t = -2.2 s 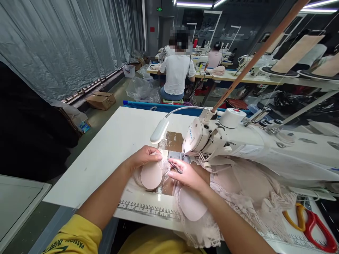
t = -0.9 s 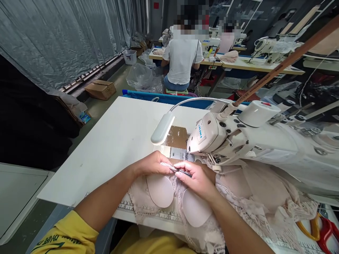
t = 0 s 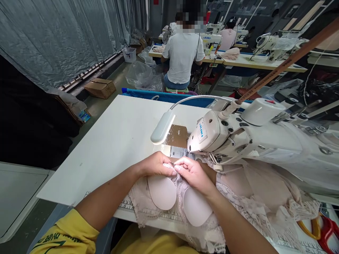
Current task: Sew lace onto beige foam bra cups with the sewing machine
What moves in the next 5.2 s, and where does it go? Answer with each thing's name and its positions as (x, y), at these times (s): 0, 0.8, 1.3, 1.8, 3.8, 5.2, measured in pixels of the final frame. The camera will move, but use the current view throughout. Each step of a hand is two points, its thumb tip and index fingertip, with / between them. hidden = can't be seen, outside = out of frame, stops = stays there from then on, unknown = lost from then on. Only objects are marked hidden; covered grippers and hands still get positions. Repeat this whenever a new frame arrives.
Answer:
joined pair of lace-covered bra cups: (179, 194) (176, 192) (179, 190) (179, 190) (140, 129) (135, 131)
beige foam bra cup with lace: hidden hidden hidden hidden (246, 200) (238, 252)
small metal thread snips: (179, 167) (179, 169) (179, 163) (176, 167) (259, 196) (283, 248)
left hand: (176, 175)/(171, 176) (169, 169)/(170, 164) (172, 168)/(173, 167) (176, 171)/(172, 172) (140, 136)/(137, 128) outside
right hand: (175, 166)/(174, 167) (171, 170)/(171, 171) (180, 165)/(175, 161) (175, 168)/(172, 166) (250, 191)/(244, 180) (268, 236)/(258, 228)

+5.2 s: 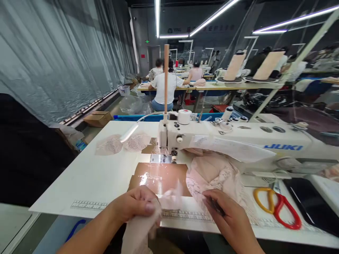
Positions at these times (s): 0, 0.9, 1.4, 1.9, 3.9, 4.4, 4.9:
beige foam bra cup with lace: (169, 200) (117, 183) (126, 184) (129, 185) (151, 197) (141, 214) (137, 241)
beige foam bra cup with lace: (140, 229) (119, 222) (100, 207) (88, 174) stops
small metal thread snips: (215, 205) (106, 197) (154, 191) (176, 187) stops
left hand: (152, 206)/(155, 223) (120, 202)/(128, 197) (107, 182)/(117, 175) (128, 154)/(129, 145) (141, 244)/(156, 207) (123, 216)/(132, 221) (139, 224)/(140, 226)
right hand: (207, 200)/(202, 198) (122, 196)/(123, 210) (158, 190)/(157, 183) (139, 198)/(146, 195) (144, 224)/(140, 232) (163, 205)/(162, 205) (142, 227)/(146, 225)

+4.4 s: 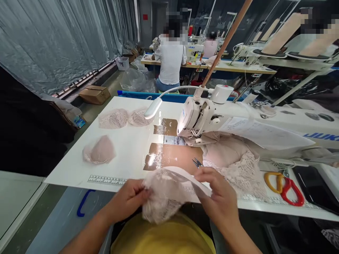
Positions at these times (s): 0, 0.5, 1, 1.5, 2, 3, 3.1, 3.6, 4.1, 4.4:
beige foam bra cup with lace: (168, 192) (168, 216) (169, 198) (175, 182) (183, 174) (166, 188) (166, 188) (167, 188) stops
left hand: (151, 193)/(158, 197) (169, 201)/(166, 202) (156, 171)/(155, 187) (141, 166)/(162, 170) (158, 205)/(155, 209) (168, 180)/(166, 181) (168, 178)/(165, 183) (170, 183)/(165, 185) (171, 180)/(164, 184) (175, 175)/(169, 180)
right hand: (193, 186)/(193, 186) (174, 205)/(173, 202) (182, 194)/(171, 195) (190, 174)/(183, 185) (188, 170)/(187, 169) (170, 178)/(172, 185) (170, 178)/(172, 185) (170, 173)/(173, 183) (171, 175)/(174, 181) (173, 170)/(175, 178)

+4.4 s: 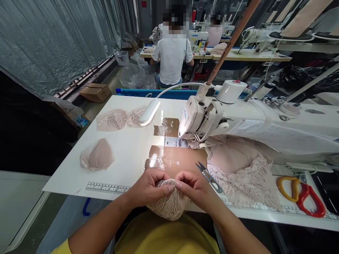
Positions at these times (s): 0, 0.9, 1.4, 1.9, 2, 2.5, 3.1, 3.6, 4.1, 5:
beige foam bra cup with lace: (169, 200) (165, 149) (166, 153) (167, 144) (167, 144) (168, 142) (165, 143) (164, 142) (140, 156) (140, 156)
beige foam bra cup with lace: (97, 155) (97, 155) (97, 155) (97, 155) (97, 155) (97, 155) (97, 155) (97, 155) (94, 157) (149, 177)
left hand: (175, 187)/(169, 191) (182, 164)/(176, 168) (180, 155)/(183, 152) (179, 150)/(183, 146) (179, 153)/(182, 146) (177, 171)/(174, 171) (178, 147)/(181, 145) (172, 146)/(178, 140) (126, 160)/(121, 143) (140, 191)/(143, 165)
right hand: (174, 181)/(177, 188) (186, 163)/(181, 164) (188, 158)/(181, 157) (187, 156)/(179, 149) (187, 156)/(180, 153) (187, 154)/(179, 151) (188, 157)/(178, 150) (188, 155)/(178, 150) (188, 155)/(178, 151) (142, 213)/(144, 174)

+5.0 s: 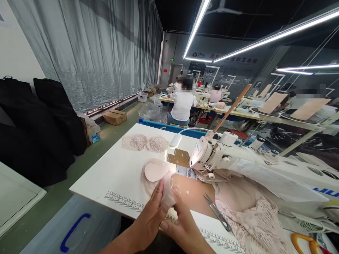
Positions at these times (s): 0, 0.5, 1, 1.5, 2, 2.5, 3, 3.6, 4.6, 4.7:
beige foam bra cup with lace: (156, 176) (156, 176) (156, 176) (156, 176) (156, 176) (162, 174) (138, 170) (141, 171) stops
beige foam bra cup with lace: (168, 192) (182, 211) (185, 197) (170, 194) (187, 213) (199, 223) (178, 232) (195, 228) (185, 204) (186, 206)
left hand: (162, 201)/(162, 182) (179, 199)/(181, 194) (173, 203)/(174, 203) (172, 192)/(169, 200) (186, 204)/(171, 214) (177, 189)/(175, 185) (152, 181)/(151, 172) (187, 219)/(193, 197) (191, 225)/(194, 202) (194, 235)/(196, 201)
right hand: (162, 223)/(164, 189) (187, 209)/(180, 202) (199, 198)/(192, 190) (194, 213)/(191, 209) (195, 205)/(192, 205) (210, 219)/(194, 208) outside (206, 225)/(195, 215) (198, 216)/(200, 219) (196, 218)/(195, 219)

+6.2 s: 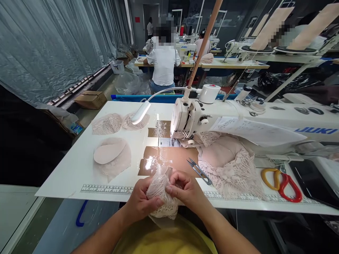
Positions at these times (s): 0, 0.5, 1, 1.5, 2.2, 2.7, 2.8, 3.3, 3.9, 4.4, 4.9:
beige foam bra cup with lace: (162, 195) (162, 201) (168, 206) (170, 207) (164, 197) (164, 191) (164, 202) (162, 198) (167, 195) (156, 172) (160, 148)
left hand: (161, 198)/(161, 196) (158, 191)/(163, 178) (164, 200)/(157, 204) (152, 214)/(147, 209) (144, 180)/(149, 181) (142, 190)/(144, 186) (149, 202)/(151, 169) (164, 200)/(165, 193) (168, 183)/(169, 185) (147, 154)/(146, 161) unknown
right hand: (168, 188)/(173, 186) (164, 199)/(168, 192) (169, 206)/(166, 195) (178, 198)/(183, 201) (174, 191)/(177, 194) (175, 187)/(180, 189) (166, 199)/(171, 199) (168, 184)/(170, 192) (169, 178)/(170, 183) (181, 161)/(179, 159) (183, 153)/(176, 155)

